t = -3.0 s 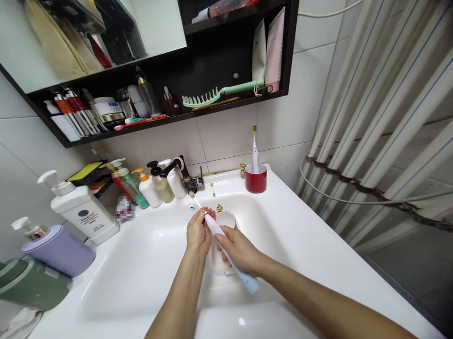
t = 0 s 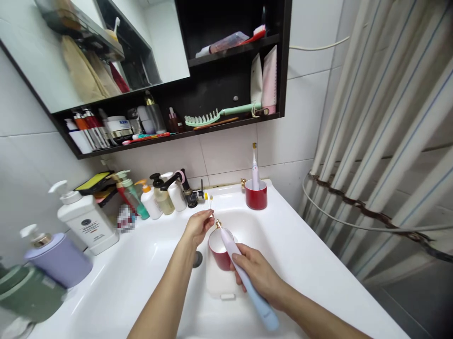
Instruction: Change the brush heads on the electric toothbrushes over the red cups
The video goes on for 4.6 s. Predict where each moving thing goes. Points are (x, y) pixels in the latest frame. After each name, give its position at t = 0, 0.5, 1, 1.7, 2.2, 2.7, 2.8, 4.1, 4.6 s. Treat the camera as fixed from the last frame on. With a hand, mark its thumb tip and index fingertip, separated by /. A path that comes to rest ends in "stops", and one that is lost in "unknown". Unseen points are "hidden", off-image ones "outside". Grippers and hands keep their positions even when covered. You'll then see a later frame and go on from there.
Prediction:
pink and blue electric toothbrush: (246, 276) (243, 285) (243, 284) (245, 281) (244, 280) (244, 275) (244, 275) (240, 275) (226, 222)
white brush head with yellow bristles: (211, 202) (204, 218) (208, 214) (212, 214) (212, 214) (211, 213) (209, 213) (208, 209) (219, 184)
left hand: (212, 211)/(212, 213) (211, 220)/(210, 226) (215, 223)/(215, 227) (220, 226)/(221, 229) (218, 225)/(222, 229) (217, 224)/(222, 227) (218, 225)/(221, 229) (212, 222)/(217, 224) (217, 262)/(222, 259)
right hand: (234, 254)/(229, 259) (224, 263)/(222, 269) (226, 259)/(222, 267) (227, 257)/(224, 265) (228, 257)/(224, 266) (227, 259)/(223, 261) (226, 261)/(223, 264) (224, 261)/(222, 265) (216, 222)/(216, 221)

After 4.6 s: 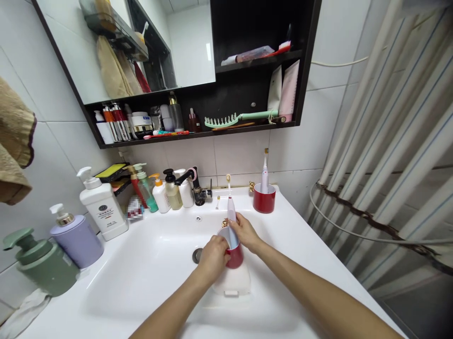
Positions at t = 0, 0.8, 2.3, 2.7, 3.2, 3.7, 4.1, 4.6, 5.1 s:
pink and blue electric toothbrush: (232, 222) (236, 185) (234, 184) stops
Hello Kitty electric toothbrush: (265, 182) (265, 182) (268, 178) (266, 182) (247, 218) (231, 229) (218, 239) (237, 276) (241, 282)
red cup with gold ornament: (233, 252) (237, 199) (239, 199) (235, 196) stops
red cup with gold ornament: (264, 198) (264, 198) (264, 202) (264, 199) (241, 243) (233, 244) (231, 245) (228, 242) (228, 242)
white brush head with yellow bristles: (229, 185) (233, 159) (228, 158) stops
white brush head with dark bristles: (266, 156) (266, 156) (270, 156) (268, 156) (251, 186) (225, 189) (200, 185) (247, 208) (252, 211)
left hand: (226, 257)/(231, 255) (235, 197)/(237, 197) (232, 171)/(246, 197) (248, 204)/(250, 219) (252, 222)/(245, 214) (237, 219)/(232, 216) (220, 222)/(214, 220) (254, 254)/(250, 248) (238, 239)/(253, 256)
right hand: (228, 219)/(227, 218) (233, 181)/(232, 181) (267, 171)/(263, 189) (265, 198)/(266, 195) (242, 247)/(243, 240) (233, 257)/(233, 250) (230, 258)/(230, 250) (244, 224)/(239, 229) (248, 224)/(244, 231)

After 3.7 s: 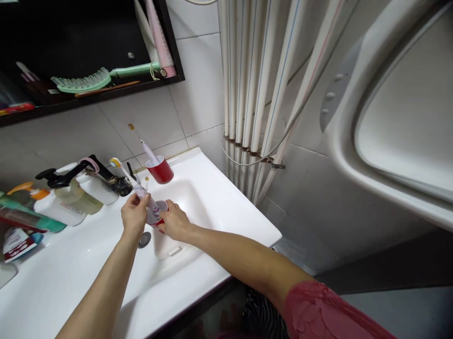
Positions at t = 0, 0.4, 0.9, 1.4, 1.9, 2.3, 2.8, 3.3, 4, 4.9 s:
Hello Kitty electric toothbrush: (149, 204) (119, 223) (152, 242) (157, 243) (157, 247) (150, 229) (144, 232) (144, 232) hidden (158, 248)
white brush head with dark bristles: (122, 169) (71, 176) (155, 178) (163, 180) (164, 180) (125, 184) (104, 199) (104, 199) hidden (169, 177)
left hand: (149, 193)/(146, 192) (115, 206)/(114, 207) (161, 216)/(162, 212) (145, 212)/(166, 217) (146, 212)/(167, 218) (126, 208)/(139, 201) (106, 207)/(116, 207) (104, 207)/(115, 207) unknown
right hand: (157, 227)/(158, 221) (156, 229)/(156, 222) (144, 197)/(145, 203) (151, 194)/(151, 202) (152, 193)/(154, 201) (137, 224)/(135, 219) (140, 236)/(138, 230) (138, 238)/(136, 230) (147, 200)/(151, 212) (158, 187)/(158, 195)

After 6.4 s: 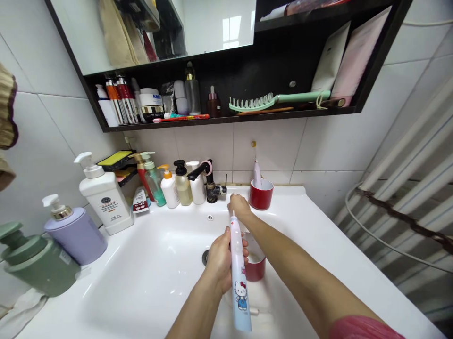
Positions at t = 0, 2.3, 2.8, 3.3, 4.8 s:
Hello Kitty electric toothbrush: (239, 271) (276, 305) (265, 304) (270, 313) (283, 321)
white brush head with pale yellow tip: hidden hidden (251, 234) (302, 231) (310, 230)
left hand: (229, 225)/(242, 233) (273, 263)/(287, 287) (262, 251)/(279, 275) (274, 260)/(294, 284) (280, 266)/(303, 293)
right hand: (228, 202)/(230, 199) (229, 233)/(229, 231) (252, 230)/(252, 229) (303, 231)/(298, 230) (299, 244)/(291, 246)

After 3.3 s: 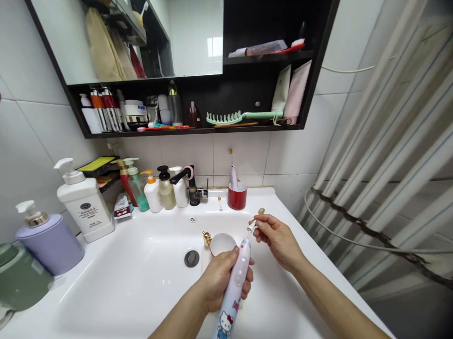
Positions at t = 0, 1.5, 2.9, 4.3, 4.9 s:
pink and blue electric toothbrush: (234, 182) (234, 182) (234, 182) (234, 182) (225, 222)
Hello Kitty electric toothbrush: (235, 289) (245, 292) (226, 233) (268, 183) (268, 183)
red cup with gold ornament: (237, 196) (237, 196) (237, 196) (241, 196) (233, 248)
red cup with gold ornament: (222, 248) (222, 248) (227, 262) (268, 201) (268, 201)
white brush head with pale yellow tip: (257, 219) (260, 218) (232, 186) (268, 158) (268, 158)
white brush head with yellow bristles: (231, 156) (231, 156) (231, 156) (231, 156) (223, 188)
left hand: (237, 244)/(252, 262) (241, 249)/(259, 268) (224, 266)/(227, 258) (243, 195)/(241, 190) (231, 249)/(234, 252)
right hand: (260, 220)/(257, 220) (255, 230)/(251, 232) (229, 206)/(224, 207) (276, 170)/(273, 168) (233, 226)/(232, 218)

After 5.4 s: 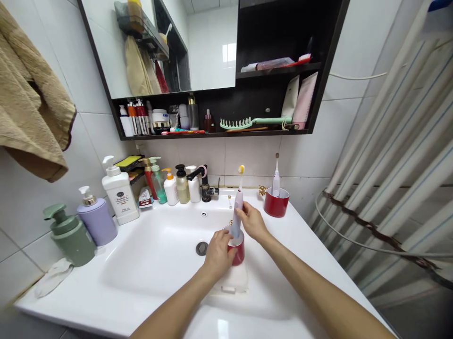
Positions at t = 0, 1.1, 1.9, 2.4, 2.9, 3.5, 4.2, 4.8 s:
pink and blue electric toothbrush: (237, 217) (236, 256) (246, 250) (242, 250) (245, 247) (240, 264) stops
white brush head with yellow bristles: (241, 176) (208, 207) (231, 198) (238, 200) stops
white brush head with dark bristles: (230, 201) (230, 201) (230, 201) (228, 198) (225, 195) (210, 207) (213, 204) (216, 205)
left hand: (233, 248)/(236, 239) (216, 215)/(218, 216) (238, 207)/(237, 208) (238, 201)/(236, 201) (227, 198)/(227, 200) (216, 210)/(214, 213) (221, 210)/(220, 214) (224, 211)/(224, 215)
right hand: (237, 209)/(234, 206) (232, 244)/(231, 256) (244, 234)/(236, 238) (249, 232)/(242, 238) (248, 233)/(239, 233) (234, 248)/(230, 256) (235, 247)/(230, 254) (236, 245)/(230, 251)

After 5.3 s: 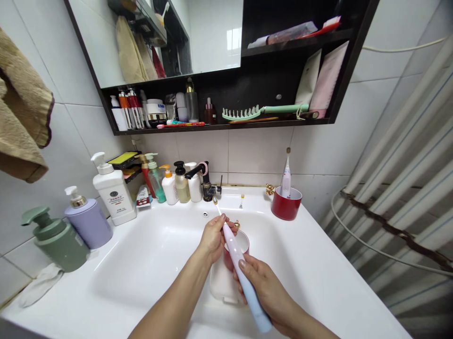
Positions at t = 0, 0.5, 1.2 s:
pink and blue electric toothbrush: (246, 274) (243, 251) (246, 222)
red cup with gold ornament: (237, 251) (237, 251) (246, 242)
white brush head with dark bristles: (217, 206) (239, 186) (247, 184)
left hand: (226, 213)/(227, 220) (228, 213)/(230, 214) (242, 245)/(245, 242)
right hand: (241, 258)/(235, 269) (243, 238)/(238, 241) (246, 222)/(241, 220)

